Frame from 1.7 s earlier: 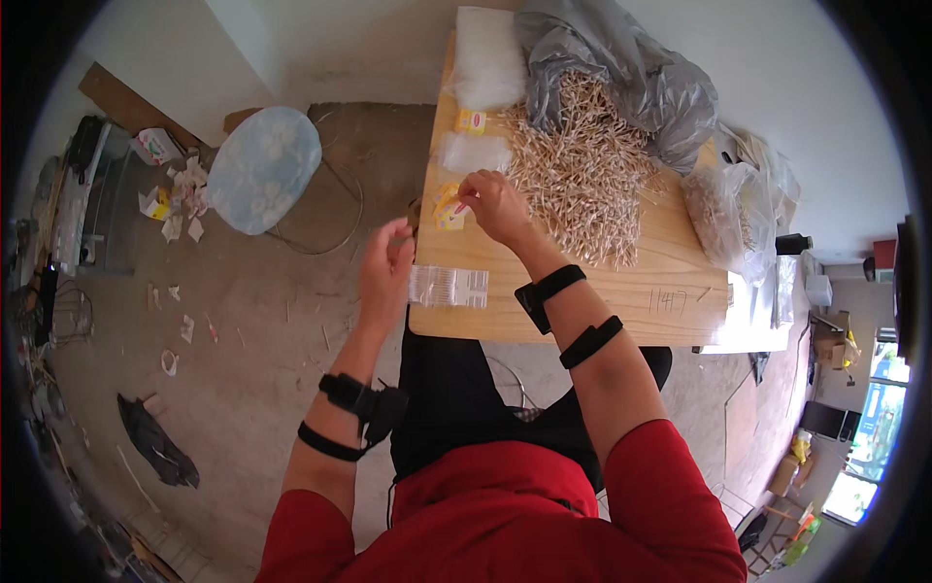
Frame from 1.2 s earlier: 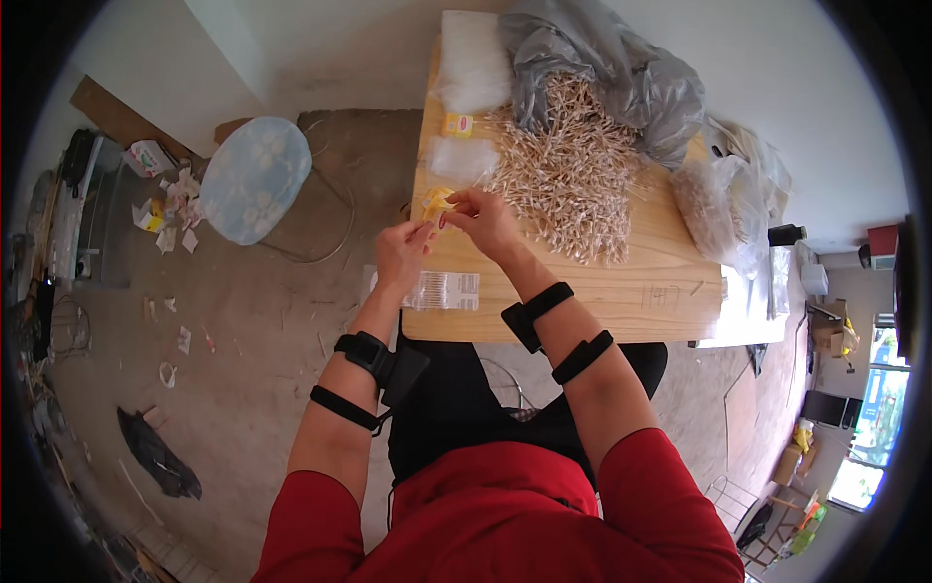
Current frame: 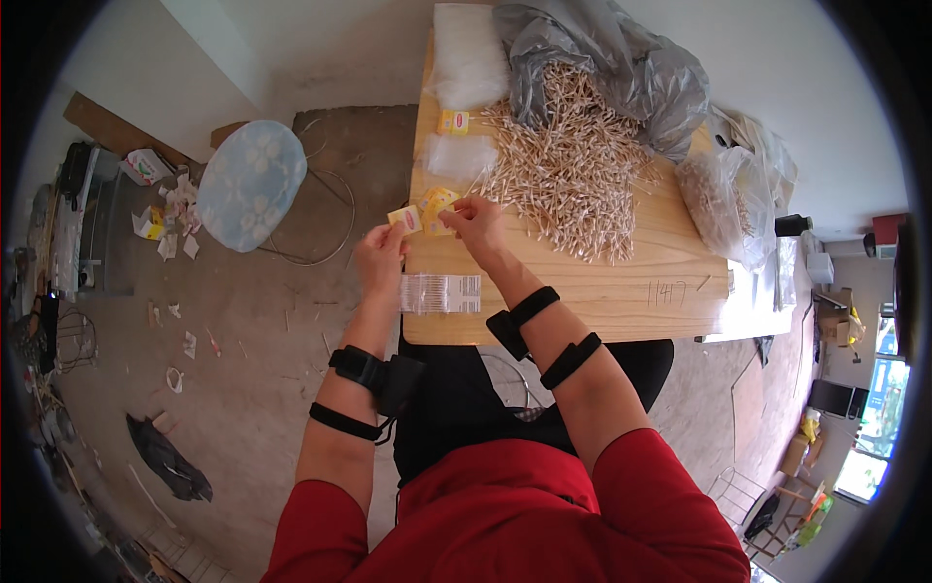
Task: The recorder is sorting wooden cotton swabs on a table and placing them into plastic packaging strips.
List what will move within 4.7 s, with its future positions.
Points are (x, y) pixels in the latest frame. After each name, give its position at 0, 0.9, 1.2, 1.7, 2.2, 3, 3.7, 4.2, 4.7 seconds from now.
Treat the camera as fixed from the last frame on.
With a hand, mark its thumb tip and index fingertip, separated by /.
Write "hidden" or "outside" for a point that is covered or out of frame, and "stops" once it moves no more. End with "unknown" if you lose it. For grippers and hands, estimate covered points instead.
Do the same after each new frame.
yellow label card: (405, 220) (443, 290) (434, 292) (420, 292) (419, 289) (410, 289) stops
left hand: (404, 223)/(406, 229) (370, 291)/(367, 291) (389, 283)/(395, 281) (394, 284)/(398, 283) (379, 277)/(393, 268) (380, 274)/(395, 266) (344, 351)/(361, 351) (491, 282)/(494, 270) (486, 256)/(488, 247)
right hand: (436, 217)/(447, 212) (452, 286)/(456, 284) (444, 289)/(451, 279) (429, 286)/(438, 276) (461, 275)/(461, 256) (442, 281)/(438, 260) (504, 231)/(511, 231) (572, 273)/(576, 268) (558, 285)/(561, 284)

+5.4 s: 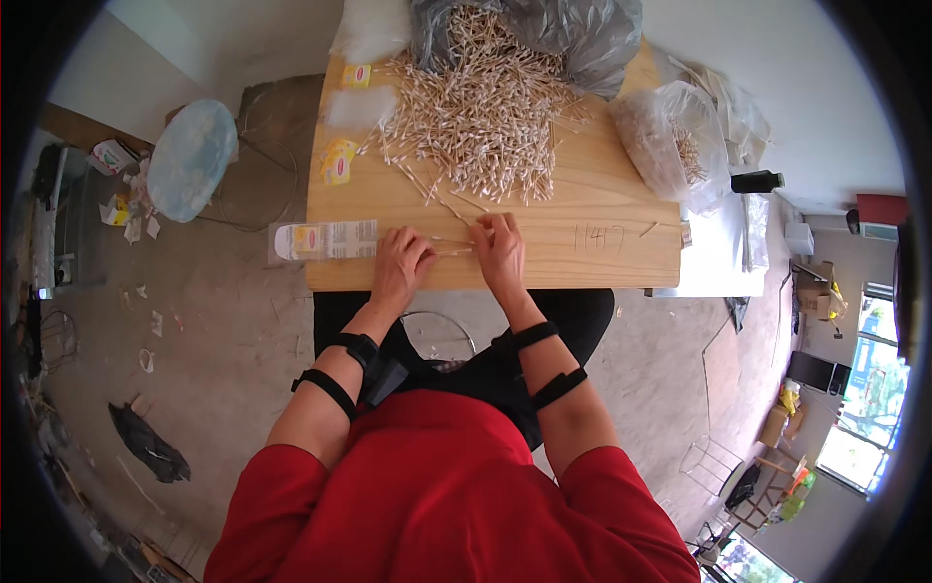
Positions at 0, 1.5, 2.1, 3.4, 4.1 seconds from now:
left hand: (434, 259)/(428, 254) (439, 274)/(439, 242) (444, 273)/(438, 249) (441, 273)/(445, 238) (441, 273)/(443, 235)
right hand: (472, 232)/(476, 229) (463, 225)/(467, 224) (424, 199)/(437, 197) (448, 212)/(456, 212) (449, 193)/(456, 194)

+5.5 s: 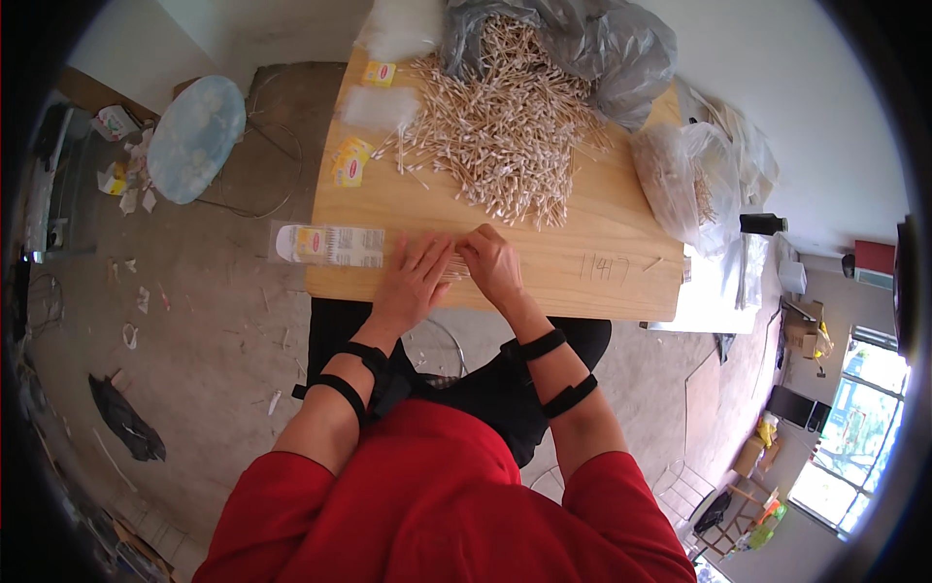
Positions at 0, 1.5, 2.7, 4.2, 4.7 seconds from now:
left hand: (446, 286)/(449, 246) (448, 287)/(451, 247) (444, 285)/(449, 246) (443, 284)/(450, 244) (326, 166)/(303, 144)
right hand: (462, 242)/(462, 242) (432, 191)/(441, 189) (481, 225)/(484, 223) (475, 239)/(477, 235) (509, 275)/(511, 275)

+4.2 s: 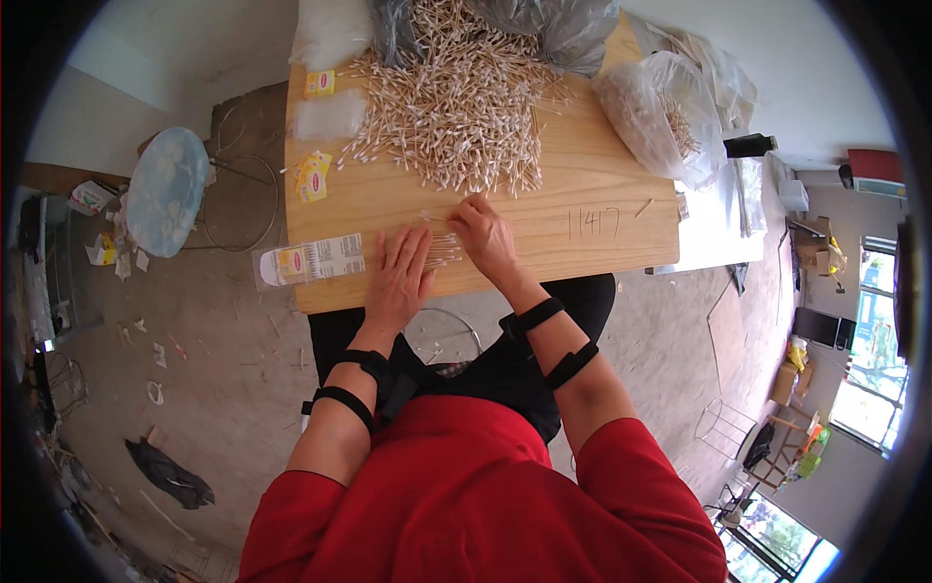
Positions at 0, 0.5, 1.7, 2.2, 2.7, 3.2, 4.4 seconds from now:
left hand: (431, 274)/(428, 232) (289, 187)/(263, 173) (382, 131)/(377, 106) (414, 270)/(410, 218) (427, 270)/(423, 216) (427, 271)/(424, 226) (412, 231)/(398, 195)
right hand: (452, 222)/(453, 218) (494, 250)/(496, 249) (485, 285)/(486, 282) (456, 255)/(450, 228) (451, 250)/(452, 220) (451, 254)/(453, 226) (453, 241)/(452, 215)

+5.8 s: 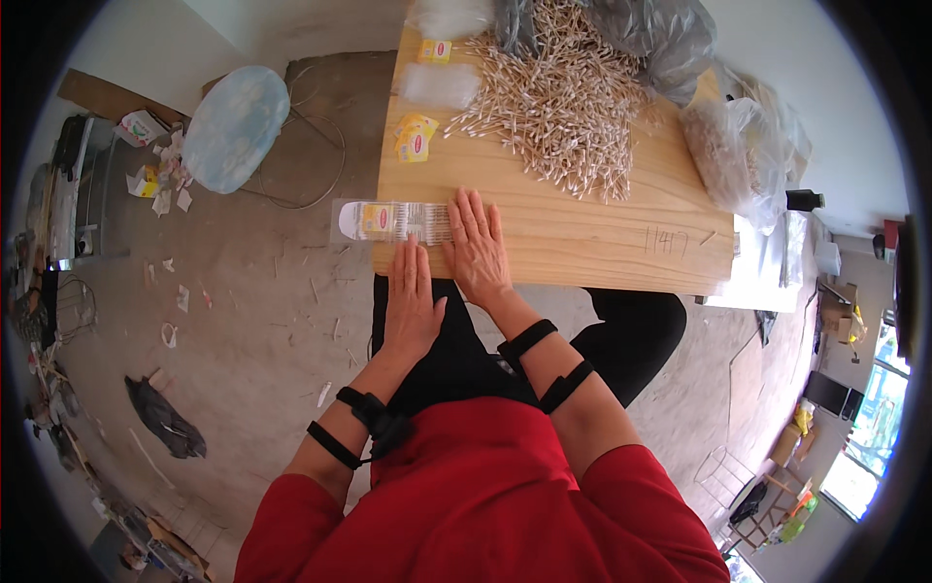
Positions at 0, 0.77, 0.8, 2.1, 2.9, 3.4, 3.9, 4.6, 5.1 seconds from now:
small bunch of cotton swabs: (447, 223) (447, 224) (446, 225) (416, 223) (421, 221) (409, 220) (382, 219) stops
stack of small clear bags: (440, 85) (440, 85) (440, 85) (440, 85) (440, 85) (440, 85) (440, 85) (440, 85) (444, 104)
left hand: (443, 298)/(422, 246) (429, 274)/(403, 206) (422, 267)/(387, 202) (418, 286)/(390, 200) (386, 235)/(337, 189) (360, 206)/(367, 220) (362, 207)/(359, 215) (460, 147)/(452, 132) (486, 157)/(474, 146)
right hand: (445, 243)/(454, 201) (452, 238)/(456, 202) (452, 239)/(456, 202) (421, 239)/(425, 200) (466, 223)/(470, 195) (448, 206)/(442, 180) (408, 207)/(400, 180) (543, 235)/(539, 226) (535, 232)/(532, 225)

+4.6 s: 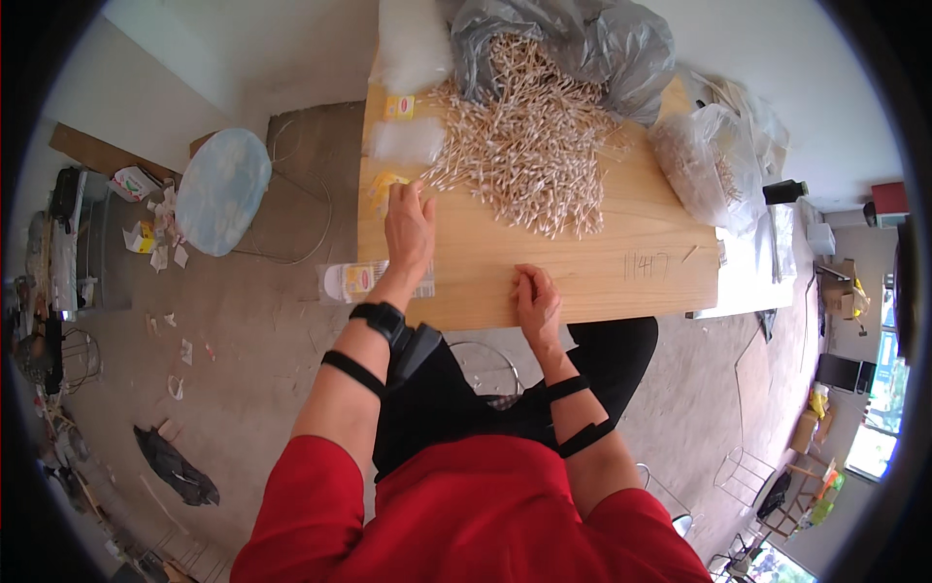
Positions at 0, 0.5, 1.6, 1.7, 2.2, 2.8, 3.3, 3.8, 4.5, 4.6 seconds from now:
stack of small clear bags: (406, 141) (416, 159) (429, 137) (435, 137) (420, 139) stops
left hand: (435, 199)/(426, 185) (463, 205)/(450, 196) (408, 161)/(414, 117) (417, 173)/(425, 112) (396, 152)/(398, 107) (512, 242)/(501, 245) (481, 266)/(489, 247) (476, 329)/(486, 299) (451, 277)/(453, 264) (451, 274)/(450, 267)
right hand: (524, 276)/(519, 268) (516, 274)/(512, 267) (517, 281)/(514, 274) (519, 280)/(515, 275) (519, 278)/(516, 273) (530, 283)/(525, 275) (516, 251)/(520, 251) (512, 237)/(520, 228) (520, 271)/(523, 260) (508, 273)/(509, 265)

